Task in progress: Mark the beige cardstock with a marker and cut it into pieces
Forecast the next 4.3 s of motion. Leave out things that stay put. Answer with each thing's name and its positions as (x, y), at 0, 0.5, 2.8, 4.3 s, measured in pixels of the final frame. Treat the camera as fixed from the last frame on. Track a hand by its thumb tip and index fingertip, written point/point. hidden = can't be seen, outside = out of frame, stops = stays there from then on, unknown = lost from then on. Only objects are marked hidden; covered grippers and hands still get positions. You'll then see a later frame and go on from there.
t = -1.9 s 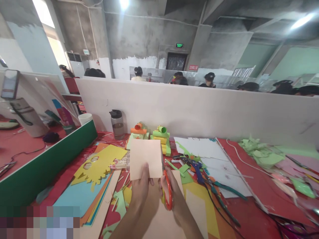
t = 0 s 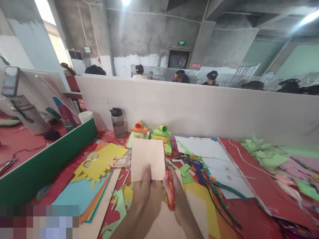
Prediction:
small beige cardstock square: (148, 160) (149, 160) (155, 164) (168, 177)
red and yellow scissors: (169, 184) (170, 185) hidden (173, 216)
left hand: (149, 164)/(153, 178) (150, 165)/(153, 180) (154, 168)/(155, 189) (152, 169)/(151, 167)

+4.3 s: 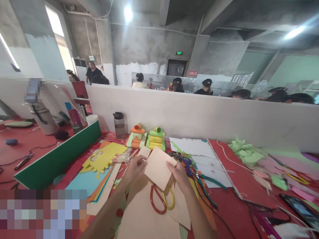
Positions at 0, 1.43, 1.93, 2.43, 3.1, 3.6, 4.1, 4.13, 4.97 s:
small beige cardstock square: (160, 168) (187, 149) (158, 166) (138, 157) (140, 155) (148, 162) (159, 169) (160, 168) (149, 176)
red and yellow scissors: (161, 195) (161, 195) (161, 195) (161, 195) (167, 184) (188, 197) (197, 204) stops
narrow beige cardstock rectangle: (144, 153) (144, 153) (144, 153) hidden hidden hidden (140, 150) (140, 150) (125, 146)
left hand: (147, 162)/(147, 161) (149, 170)/(149, 171) (140, 158)/(145, 156) (134, 153)/(131, 153) (131, 151)/(130, 151) (138, 156)/(137, 156) (141, 168)/(144, 159) (140, 168)/(144, 160) (125, 160)/(131, 151)
right hand: (166, 162)/(165, 161) (190, 155)/(191, 159) (172, 160)/(170, 161) (155, 171)/(157, 166) (164, 168)/(162, 158) (168, 171)/(168, 164) (167, 164)/(165, 159) (168, 164)/(166, 159) (158, 168)/(157, 164)

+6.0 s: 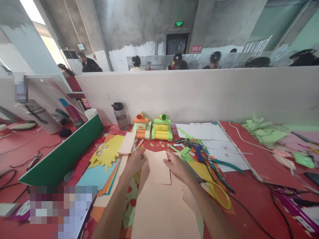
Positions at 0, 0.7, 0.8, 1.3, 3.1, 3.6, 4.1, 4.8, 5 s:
small beige cardstock square: (157, 167) (155, 163) (155, 163) (156, 159) (177, 148) (160, 166) stops
large beige cardstock sheet: (163, 202) (163, 202) (163, 202) (163, 202) hidden hidden hidden (160, 195) (160, 194)
right hand: (165, 159)/(162, 153) (165, 156)/(168, 158) (165, 156)/(168, 158) (165, 153)/(167, 153) (189, 146)/(191, 149) (167, 156)/(168, 156) (191, 144)/(171, 145) (175, 154)/(172, 151) (175, 154)/(172, 151)

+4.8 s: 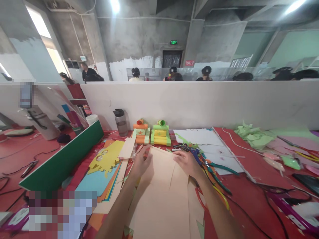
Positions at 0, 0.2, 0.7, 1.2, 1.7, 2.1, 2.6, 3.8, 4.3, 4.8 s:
small beige cardstock square: (160, 169) (160, 168) (160, 166) (161, 166) (160, 162) (160, 168) (159, 165) (159, 166) (158, 163) (158, 160)
large beige cardstock sheet: (160, 199) (161, 199) (164, 187) (164, 187) (164, 187) (164, 187) (164, 187) (164, 187) (163, 185) (164, 184)
left hand: (152, 154)/(152, 146) (152, 153)/(152, 146) (153, 153)/(152, 148) (151, 154)/(152, 151) (152, 155)/(150, 155) (151, 155)/(152, 154) (151, 154)/(150, 151) (152, 156)/(151, 153) (148, 153)/(145, 145) (151, 150)/(147, 145)
right hand: (174, 157)/(171, 155) (174, 157)/(171, 155) (165, 158)/(161, 151) (160, 153)/(157, 155) (159, 154)/(155, 155) (159, 152)/(157, 155) (158, 148)/(158, 154) (155, 152)/(159, 156) (164, 150)/(158, 147) (162, 146)/(158, 145)

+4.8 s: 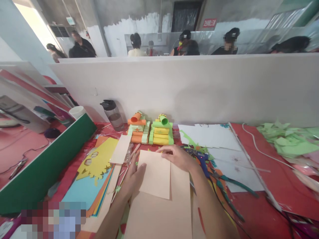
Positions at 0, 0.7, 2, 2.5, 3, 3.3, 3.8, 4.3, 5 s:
small beige cardstock square: (155, 174) (155, 176) (153, 177) (152, 177) (154, 181) (151, 183) stops
large beige cardstock sheet: (160, 205) (163, 203) (161, 209) (160, 208) (156, 208) (156, 208) (157, 215) stops
left hand: (146, 162)/(143, 150) (149, 165)/(151, 158) (149, 167)/(151, 170) (148, 167)/(149, 172) (144, 171)/(145, 156) (141, 173)/(150, 163) (141, 175)/(152, 170) (142, 175)/(151, 169) (144, 174)/(149, 174)
right hand: (161, 155)/(156, 152) (158, 154)/(154, 153) (161, 156)/(156, 156) (162, 158)/(157, 156) (161, 162)/(159, 164) (161, 163)/(158, 166) (168, 160)/(165, 158) (179, 159)/(175, 158) (164, 155)/(165, 154)

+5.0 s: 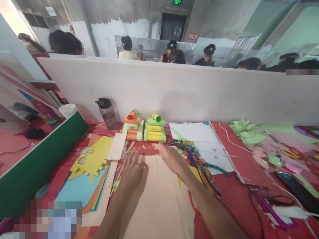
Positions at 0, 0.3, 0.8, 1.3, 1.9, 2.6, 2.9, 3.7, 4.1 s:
light green marker: hidden hidden (162, 154) (168, 160) (166, 160) (167, 162) (167, 164) (167, 166) (167, 169)
left hand: (140, 167)/(145, 167) (142, 171)/(150, 168) (152, 170)/(155, 163) (152, 169)/(154, 164) (151, 168)/(154, 163) (151, 168)/(155, 163) (151, 169)/(155, 162) (152, 172)/(155, 162) (153, 172)/(155, 162)
right hand: (159, 149)/(159, 148) (158, 154)/(158, 145) (162, 155)/(160, 151) (160, 158)/(160, 159) (160, 159)/(159, 160) (159, 161)/(161, 164) (159, 163)/(161, 166) (160, 165)/(161, 168) (160, 168)/(161, 171)

